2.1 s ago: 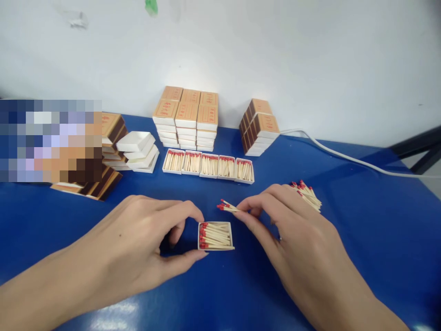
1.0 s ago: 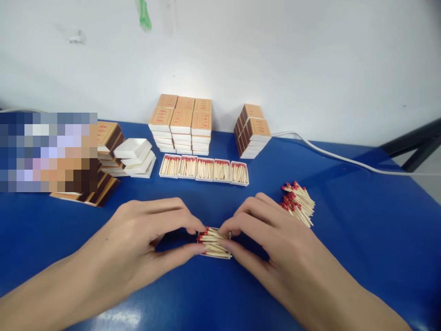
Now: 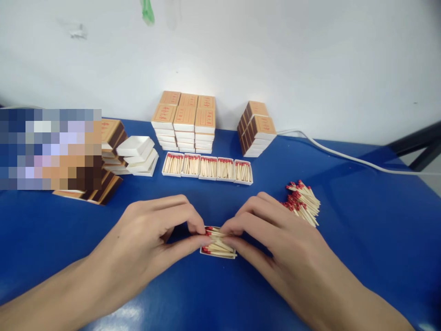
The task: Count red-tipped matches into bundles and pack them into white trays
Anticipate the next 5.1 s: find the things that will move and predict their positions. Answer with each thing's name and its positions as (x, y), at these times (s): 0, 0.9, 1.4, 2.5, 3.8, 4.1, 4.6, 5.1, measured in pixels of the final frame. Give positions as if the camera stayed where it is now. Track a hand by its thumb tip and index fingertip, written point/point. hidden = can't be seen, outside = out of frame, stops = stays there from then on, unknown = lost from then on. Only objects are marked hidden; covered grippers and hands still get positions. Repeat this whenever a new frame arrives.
white tray filled with matches: (218, 242) (218, 239) (219, 241) (218, 239) (219, 240) (220, 240) (221, 233) (223, 231)
left hand: (206, 234)/(200, 239) (207, 241)/(218, 229) (205, 243)/(212, 235) (206, 243)/(209, 233) (208, 240)/(214, 235) (207, 242)/(211, 232) (206, 231)/(216, 218) (199, 225)/(212, 213)
right hand: (227, 231)/(225, 241) (225, 233)/(223, 245) (223, 234)/(222, 245) (224, 246)/(238, 257) (222, 231)/(220, 236) (221, 230)/(219, 235) (222, 227)/(220, 232) (230, 220)/(228, 208)

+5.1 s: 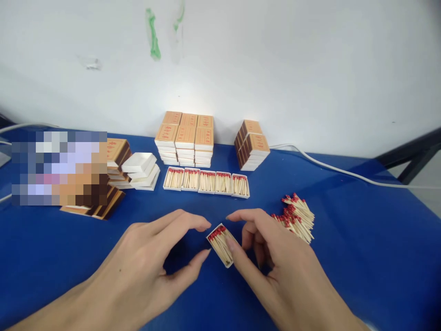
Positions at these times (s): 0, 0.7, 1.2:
white tray filled with matches: (223, 246) (214, 250) (204, 232)
left hand: (199, 240)/(212, 227) (207, 274)/(219, 233) (193, 242)/(206, 241)
right hand: (229, 235)/(227, 222) (226, 236)/(215, 230) (225, 239)/(213, 225)

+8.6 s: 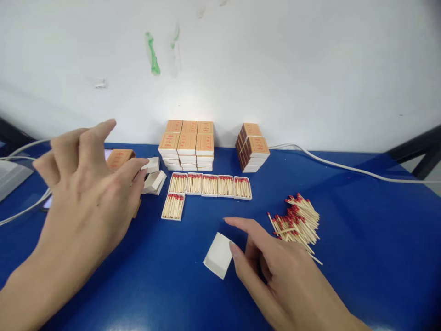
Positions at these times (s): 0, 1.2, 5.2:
empty white tray: (150, 165) hidden (199, 248)
right hand: (234, 244)/(222, 222) (235, 241)/(223, 220) (215, 271)/(207, 260)

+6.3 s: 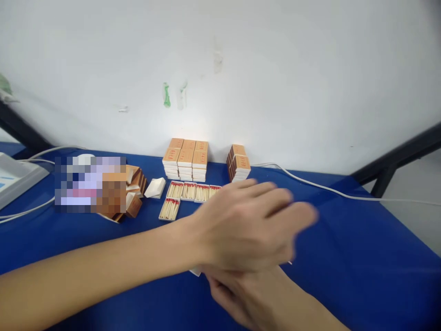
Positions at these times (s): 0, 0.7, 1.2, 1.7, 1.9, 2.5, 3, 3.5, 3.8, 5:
empty white tray: hidden (210, 253) (209, 246) (216, 242) (218, 243) (214, 244) (216, 244) (214, 246) (214, 246) (217, 256)
empty white tray: hidden (192, 263) (192, 252) (192, 225) (193, 220) (184, 230) (185, 235) (185, 235) (185, 235) (176, 235)
left hand: (293, 223)/(299, 226) (186, 271)/(207, 231) (194, 261)/(208, 228) (177, 246)/(200, 237) (177, 241)/(198, 234) (184, 247)/(200, 246) (172, 223)/(163, 235) (179, 229)/(179, 227) (175, 229)/(176, 232) (189, 251)/(188, 245)
right hand: (215, 272)/(204, 271) (213, 272)/(209, 281) (209, 264)/(210, 272) (215, 259)/(212, 266) (214, 257)/(210, 264) (211, 260)/(213, 272) (207, 265)/(210, 270) (205, 263)/(208, 266) (204, 263)/(209, 267) (229, 247)/(214, 239)

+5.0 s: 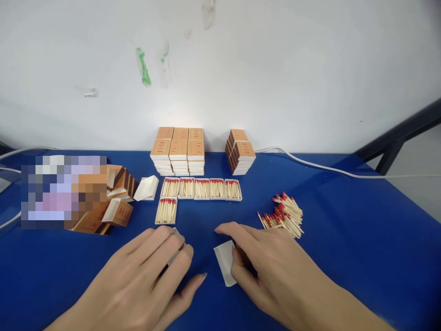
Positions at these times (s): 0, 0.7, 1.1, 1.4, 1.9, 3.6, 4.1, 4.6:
empty white tray: (227, 262) (222, 260) stops
pile of loose red-tipped matches: (284, 217) (284, 217) (284, 217) (282, 221) (273, 223) (266, 219) stops
left hand: (193, 263)/(191, 255) (203, 292)/(227, 279) (214, 312)/(229, 285) (216, 310)/(234, 287) (214, 314)/(230, 287) (213, 312)/(229, 276) (209, 315)/(228, 277) (195, 311)/(229, 278)
right hand: (239, 248)/(220, 241) (254, 212)/(245, 207) (303, 228)/(306, 218) (277, 229)/(291, 189) (255, 220)/(263, 189) unknown

